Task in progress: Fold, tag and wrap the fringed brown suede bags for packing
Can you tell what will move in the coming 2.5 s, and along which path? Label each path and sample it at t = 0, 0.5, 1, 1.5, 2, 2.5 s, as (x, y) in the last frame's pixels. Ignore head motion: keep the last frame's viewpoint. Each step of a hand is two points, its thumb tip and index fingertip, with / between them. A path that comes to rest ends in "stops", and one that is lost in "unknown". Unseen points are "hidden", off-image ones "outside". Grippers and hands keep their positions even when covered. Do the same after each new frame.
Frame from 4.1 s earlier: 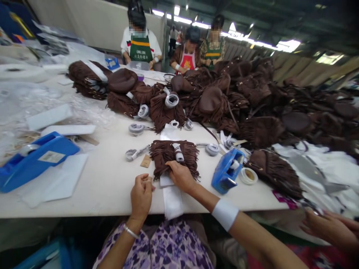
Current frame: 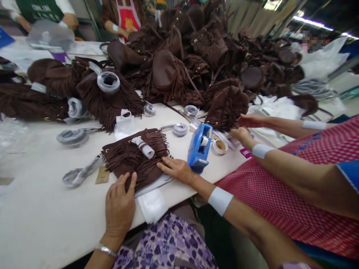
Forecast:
left hand: (129, 192)/(135, 176) (133, 194)/(139, 177) (156, 188)/(156, 174) (154, 185)/(155, 174) (137, 199)/(121, 181) (130, 201)/(126, 185)
right hand: (166, 170)/(158, 168) (166, 173)/(158, 169) (179, 169)/(171, 160) (177, 178)/(170, 163) (161, 182)/(155, 173) (161, 182)/(156, 174)

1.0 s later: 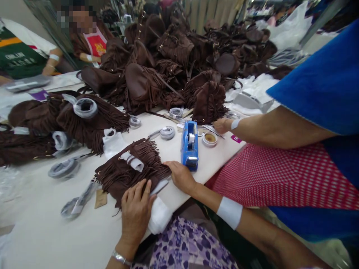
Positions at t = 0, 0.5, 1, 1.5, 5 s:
fringed brown suede bag: (132, 171) (132, 174) (128, 177) (127, 178) (132, 178)
left hand: (154, 198)/(150, 184) (151, 196)/(151, 185) (136, 215)/(115, 201) (130, 218)/(121, 203) (143, 203)/(145, 193)
right hand: (173, 173)/(163, 166) (172, 182)/(161, 169) (158, 191)/(150, 183) (157, 191)/(151, 185) (155, 190)/(150, 184)

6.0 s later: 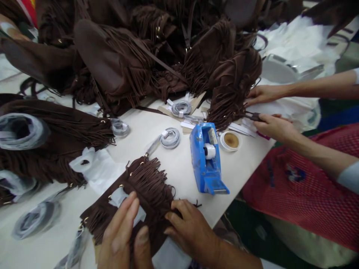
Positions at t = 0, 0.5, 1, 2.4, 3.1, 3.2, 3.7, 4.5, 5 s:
fringed brown suede bag: (132, 209) (130, 210) (134, 206) (133, 225) (126, 226) (123, 227) (120, 230) (138, 213) (140, 210)
left hand: (137, 231)/(131, 202) (159, 200)/(148, 181) (157, 200)/(155, 187) (150, 209)/(145, 191) (149, 210)/(134, 196) (149, 210)/(132, 196) (155, 215)/(136, 202) (152, 210)/(151, 204) (149, 207)/(147, 198)
right hand: (167, 233)/(166, 218) (164, 239)/(167, 224) (164, 238)/(168, 227) (175, 200)/(171, 199) (147, 182)/(154, 170) (151, 176)/(155, 176) (151, 178)/(148, 175) (171, 198)/(166, 196) (177, 203)/(174, 203)

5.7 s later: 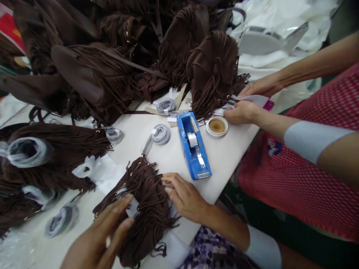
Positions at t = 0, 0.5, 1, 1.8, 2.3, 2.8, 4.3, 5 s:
fringed brown suede bag: (136, 211) (141, 207) (145, 202) (139, 208) (132, 210) (125, 225) (125, 233) (126, 224)
flat white foam pad: (173, 219) (173, 219) (173, 219) (173, 219) (173, 219) (173, 219) (160, 233) (165, 212)
left hand: (130, 223)/(133, 199) (147, 162)/(138, 168) (136, 159)/(134, 165) (133, 159)/(132, 164) (171, 239)/(154, 207) (158, 237)/(153, 212) (147, 242)/(142, 219) (157, 247)/(150, 224)
right hand: (169, 193)/(162, 182) (164, 191)/(166, 195) (175, 194)/(175, 199) (174, 190)/(172, 193) (176, 194)/(169, 188) (173, 210)/(165, 189) (177, 234)/(177, 218) (170, 201)/(173, 190)

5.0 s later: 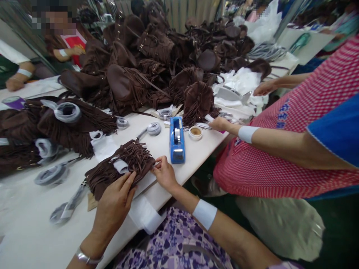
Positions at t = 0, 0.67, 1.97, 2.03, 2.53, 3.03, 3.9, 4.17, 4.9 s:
fringed brown suede bag: (119, 168) (119, 170) hidden hidden (106, 180) (108, 173) (105, 160) (103, 153) (110, 173)
flat white foam pad: (145, 182) (151, 179) hidden hidden hidden hidden hidden hidden (146, 172)
left hand: (136, 188)/(135, 172) (134, 196)/(139, 180) unknown

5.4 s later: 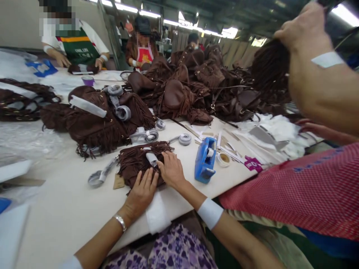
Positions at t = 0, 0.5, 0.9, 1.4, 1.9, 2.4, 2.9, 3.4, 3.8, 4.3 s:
fringed brown suede bag: (145, 164) (145, 164) (143, 164) (143, 163) (141, 161) (141, 159) (144, 176) (139, 183) (134, 186) (139, 185)
flat white foam pad: (171, 177) (171, 177) (171, 177) (171, 177) (171, 177) (168, 168) (173, 186) (170, 193) (171, 198) (171, 198)
long white wrapping strip: (158, 214) (158, 214) (158, 214) (158, 214) (158, 214) (153, 212) (157, 226) (156, 226) (158, 217) hidden
left hand: (151, 187)/(159, 174) (151, 187)/(159, 175) (152, 187)/(158, 175) (155, 187)/(158, 176) (152, 183)/(157, 172) (147, 171)/(155, 160) (150, 198)/(158, 182) (145, 210)/(153, 193) (148, 210)/(155, 196) (150, 207)/(153, 195)
right hand: (159, 162)/(163, 154) (159, 165)/(161, 160) (161, 155)/(166, 143) (166, 146)/(171, 133) (166, 148)/(170, 139) (154, 207)/(149, 199) (156, 207)/(151, 198) (157, 209)/(146, 200) (155, 176)/(147, 175) (136, 148)/(130, 150)

